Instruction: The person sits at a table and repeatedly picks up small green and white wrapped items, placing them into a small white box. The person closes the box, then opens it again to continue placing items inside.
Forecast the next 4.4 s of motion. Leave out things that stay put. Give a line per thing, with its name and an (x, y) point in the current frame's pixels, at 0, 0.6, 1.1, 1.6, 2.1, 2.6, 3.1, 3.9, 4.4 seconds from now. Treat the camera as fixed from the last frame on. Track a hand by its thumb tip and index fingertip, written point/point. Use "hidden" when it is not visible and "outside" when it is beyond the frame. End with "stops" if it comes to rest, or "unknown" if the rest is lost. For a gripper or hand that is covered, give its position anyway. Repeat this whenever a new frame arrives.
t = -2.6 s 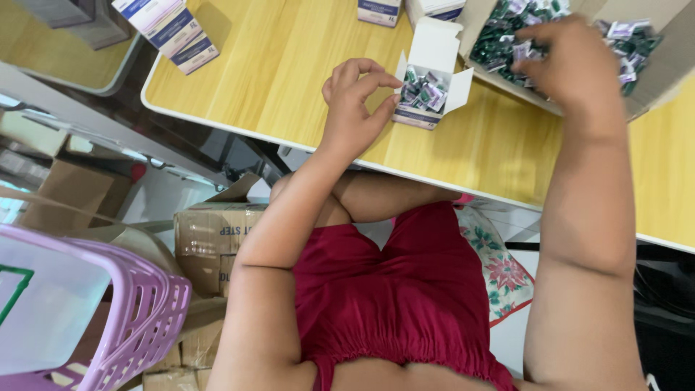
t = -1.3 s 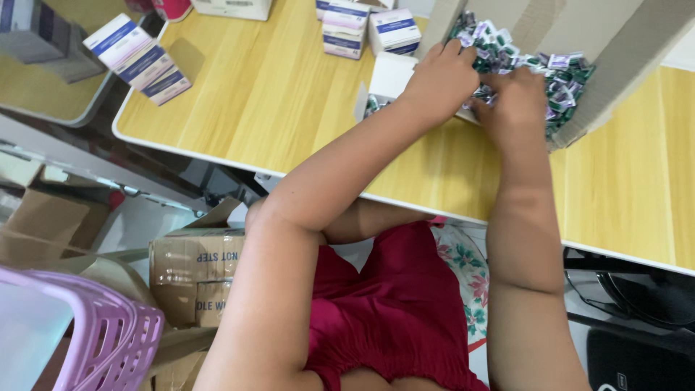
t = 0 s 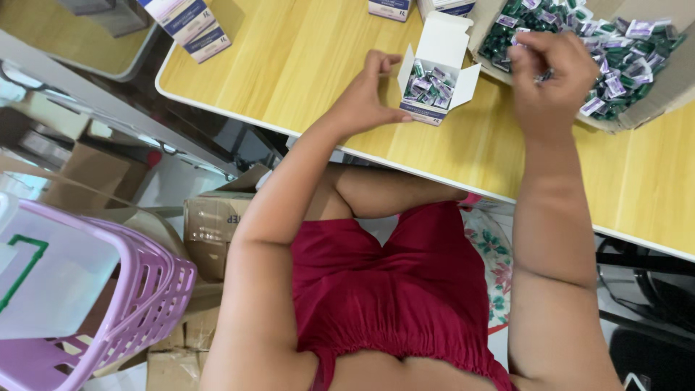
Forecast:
small white and purple carton: (431, 87) (402, 100) (404, 116) (402, 132) (404, 141) (402, 140) (407, 141) stops
left hand: (411, 115)/(388, 65) (412, 118)/(387, 67) (416, 123)/(392, 70) (406, 135)/(392, 82) (407, 144)/(407, 103) (412, 141)/(396, 86) (412, 145)/(396, 87) (408, 153)/(405, 91) (407, 153)/(411, 92)
right hand: (513, 55)/(517, 43) (485, 86)/(487, 77) (461, 105)/(467, 102) (451, 91)/(451, 89) (440, 117)/(454, 86) (418, 128)/(432, 112) stops

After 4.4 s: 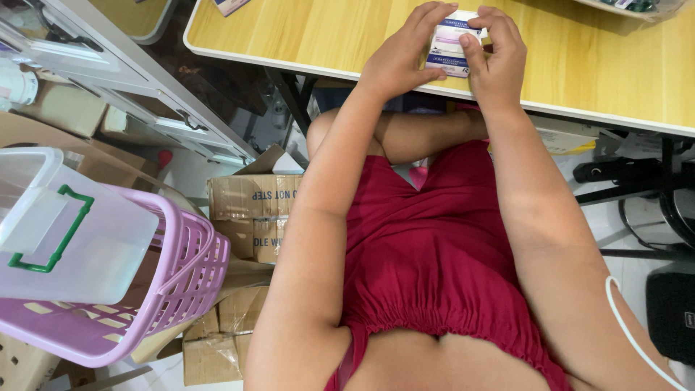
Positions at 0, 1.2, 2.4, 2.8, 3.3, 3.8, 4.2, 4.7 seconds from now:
small white and purple carton: (453, 45) (455, 41) (198, 13) stops
small white and purple carton: hidden hidden hidden hidden outside outside (473, 30) (465, 31)
left hand: (444, 78)/(452, 6) (445, 71)/(447, 23) (205, 21)/outside outside outside (448, 11)/outside (447, 65)/outside (441, 60)/(454, 18)
right hand: (460, 34)/(473, 25) (479, 47)/(475, 42) (485, 47)/(483, 56) (460, 52)/(463, 51) (447, 59)/(453, 56) (455, 63)/(462, 48) (466, 68)/(497, 9) (471, 55)/(494, 19)

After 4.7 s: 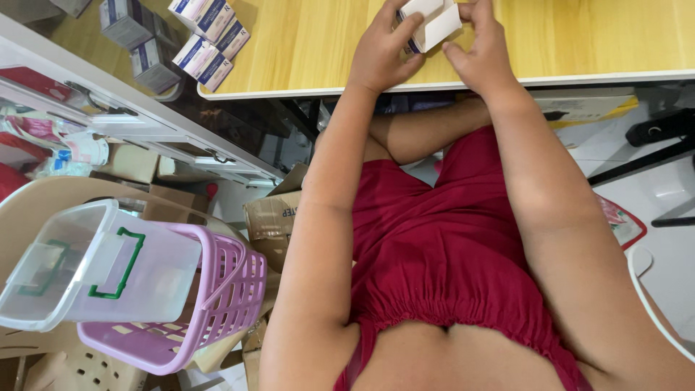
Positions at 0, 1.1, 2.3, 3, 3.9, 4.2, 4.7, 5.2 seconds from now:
small white and purple carton: (430, 24) (427, 24) (401, 6) outside stops
left hand: (420, 54)/(420, 14) (424, 51)/(417, 17) (407, 40)/outside (405, 44)/(366, 2) outside outside outside (432, 6)/outside
right hand: (448, 43)/(462, 4) (438, 40)/(456, 19) outside outside outside outside outside outside

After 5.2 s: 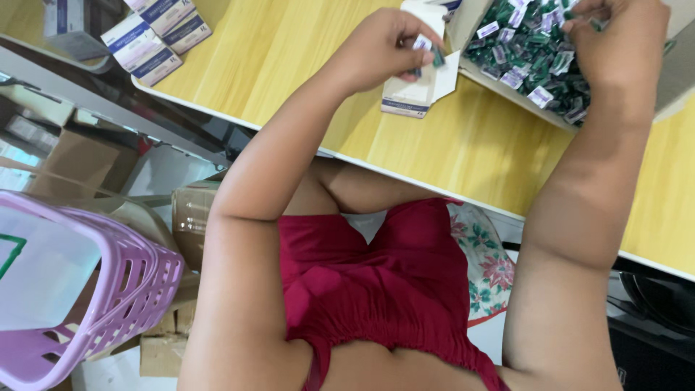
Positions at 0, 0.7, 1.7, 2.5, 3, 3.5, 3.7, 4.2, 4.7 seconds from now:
small white and purple carton: (415, 87) (415, 87) (359, 46) (354, 56) (354, 61) (347, 82) stops
few green and white wrapped items: (428, 52) (388, 113) (399, 127) (399, 127) (399, 127) hidden hidden hidden hidden
handful of green and white wrapped items: hidden hidden hidden hidden (387, 106) (366, 125) (369, 142) (375, 151) (375, 151)
left hand: (433, 65)/(444, 55) (394, 122)/(399, 108) (373, 90)/(391, 66) (364, 79)/(351, 48) (368, 83)/(349, 37) (354, 85)/(343, 59) (367, 112)/(370, 94) (373, 114)/(368, 108) (376, 75)/(378, 55)
right hand: (576, 27)/(580, 10) (426, 112)/(423, 83) (494, 62)/(531, 6) unknown

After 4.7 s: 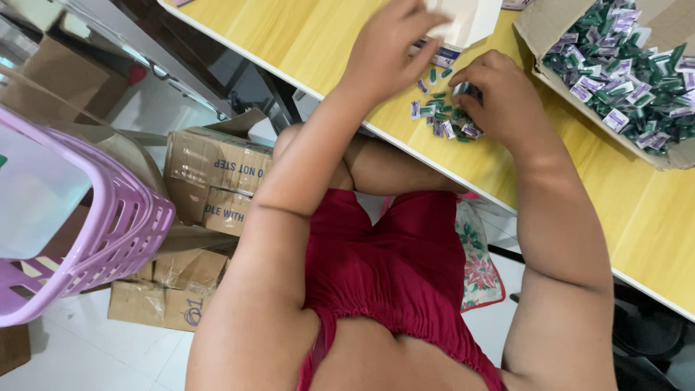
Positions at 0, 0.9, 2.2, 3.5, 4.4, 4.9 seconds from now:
left hand: (438, 43)/(447, 21) (458, 21)/(462, 8) (433, 107)/(442, 91) (429, 97)/(429, 89) (423, 66)/(417, 60) (452, 30)/(449, 17)
right hand: (457, 100)/(453, 85) (448, 95)/(444, 88) (492, 34)/(512, 37) (456, 69)/(453, 62) (483, 43)/(485, 27) (438, 108)/(438, 101)

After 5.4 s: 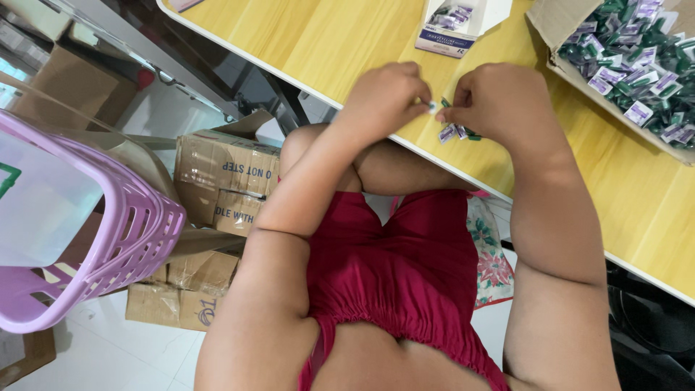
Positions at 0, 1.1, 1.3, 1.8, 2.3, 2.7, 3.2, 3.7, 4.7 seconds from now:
left hand: (427, 109)/(425, 102) (447, 101)/(447, 90) (442, 96)/(443, 80) (450, 27)/(446, 17) (443, 128)/(430, 110) (441, 138)/(434, 124) (458, 4)/(445, 6) (448, 82)/(456, 75) (441, 96)/(456, 86)
right hand: (445, 118)/(464, 110) (474, 104)/(476, 84) (470, 102)/(472, 91) (466, 104)/(469, 94) (470, 106)/(465, 96) (491, 34)/(506, 20) (455, 112)/(459, 97) (462, 116)/(464, 105) (467, 91)/(469, 78)

